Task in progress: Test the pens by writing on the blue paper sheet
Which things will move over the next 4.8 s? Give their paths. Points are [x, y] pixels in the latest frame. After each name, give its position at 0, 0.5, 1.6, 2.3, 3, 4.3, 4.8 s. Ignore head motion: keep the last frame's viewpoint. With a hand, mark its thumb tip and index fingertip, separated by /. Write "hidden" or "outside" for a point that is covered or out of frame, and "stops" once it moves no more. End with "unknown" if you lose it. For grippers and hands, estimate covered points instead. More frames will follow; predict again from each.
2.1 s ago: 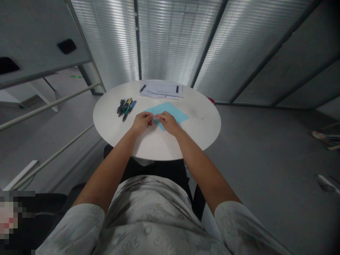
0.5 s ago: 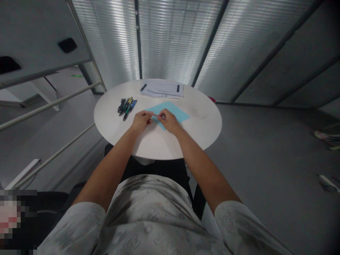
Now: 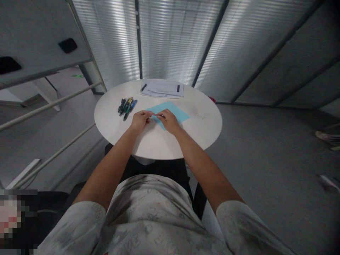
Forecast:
pink pen: [159, 116] [158, 115] [155, 114] [155, 115] [155, 115] [165, 109] [174, 107]
right hand: [157, 116]/[157, 118] [158, 117]/[158, 116] [156, 116]/[154, 116] [156, 116]/[154, 118] [157, 115]/[156, 119] [176, 101]/[165, 107] [184, 100]/[173, 106]

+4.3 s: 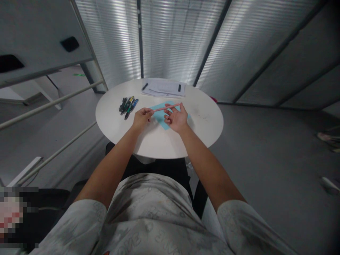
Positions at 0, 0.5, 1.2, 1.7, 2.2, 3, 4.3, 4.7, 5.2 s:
pink pen: [167, 108] [175, 106] [176, 105] [176, 105] [178, 104] [174, 112] [174, 112] [174, 111] [179, 109]
left hand: [155, 112]/[153, 112] [153, 116]/[152, 113] [152, 118]/[154, 115] [153, 118]/[154, 115] [152, 119]/[154, 116] [153, 121]/[156, 118] [157, 124]/[161, 125] [157, 124]/[161, 125] [155, 123]/[158, 126]
right hand: [178, 100]/[166, 106] [186, 99]/[174, 105] [188, 98]/[174, 103] [189, 98]/[176, 103] [183, 96]/[176, 102] [167, 114]/[165, 118] [167, 113]/[166, 118] [166, 114]/[166, 118] [170, 112]/[168, 115]

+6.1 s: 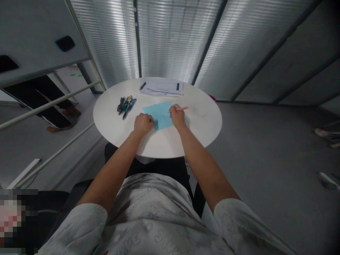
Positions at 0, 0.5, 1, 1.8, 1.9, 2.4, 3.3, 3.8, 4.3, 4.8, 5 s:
pink pen: [179, 109] [184, 111] [182, 116] [193, 112] [194, 112] [199, 110] [200, 109] [200, 110] [200, 111] stops
green and black pen: [126, 112] [126, 112] [126, 112] [126, 112] [126, 112] [126, 112] [127, 107] [127, 107] [148, 98] [161, 107] [159, 107]
blue pen: [132, 104] [132, 104] [132, 104] [132, 104] [132, 104] [132, 104] [132, 104] [139, 106] [140, 105] stops
left hand: [150, 122]/[153, 123] [147, 121]/[148, 118] [145, 121]/[149, 118] [145, 121]/[150, 118] [145, 121]/[149, 118] [143, 114]/[145, 111] [127, 113]/[124, 110] [126, 109]/[124, 110] [144, 101]/[144, 102] [158, 106]/[157, 108] [151, 106]/[149, 109]
right hand: [171, 107]/[168, 111] [182, 103]/[180, 102] [186, 102]/[185, 104] [199, 112]/[201, 106] [200, 112]/[200, 107] [199, 111]/[200, 108] [197, 110]/[200, 108] [197, 109]/[200, 108] [197, 101]/[196, 100] [167, 99]/[167, 106] [166, 102]/[165, 108]

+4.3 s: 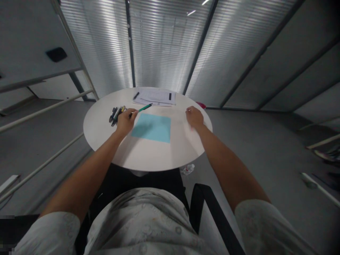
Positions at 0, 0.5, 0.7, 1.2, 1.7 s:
green and black pen: [141, 110] [154, 118] stops
left hand: [137, 112]/[137, 113] [151, 117]/[150, 119] [144, 117]/[143, 120] [141, 116]/[141, 119] [141, 118]/[139, 121]
right hand: [188, 111]/[187, 110] [160, 110]/[160, 117] [159, 113]/[158, 118] [163, 112]/[163, 113] [163, 115]/[162, 115]

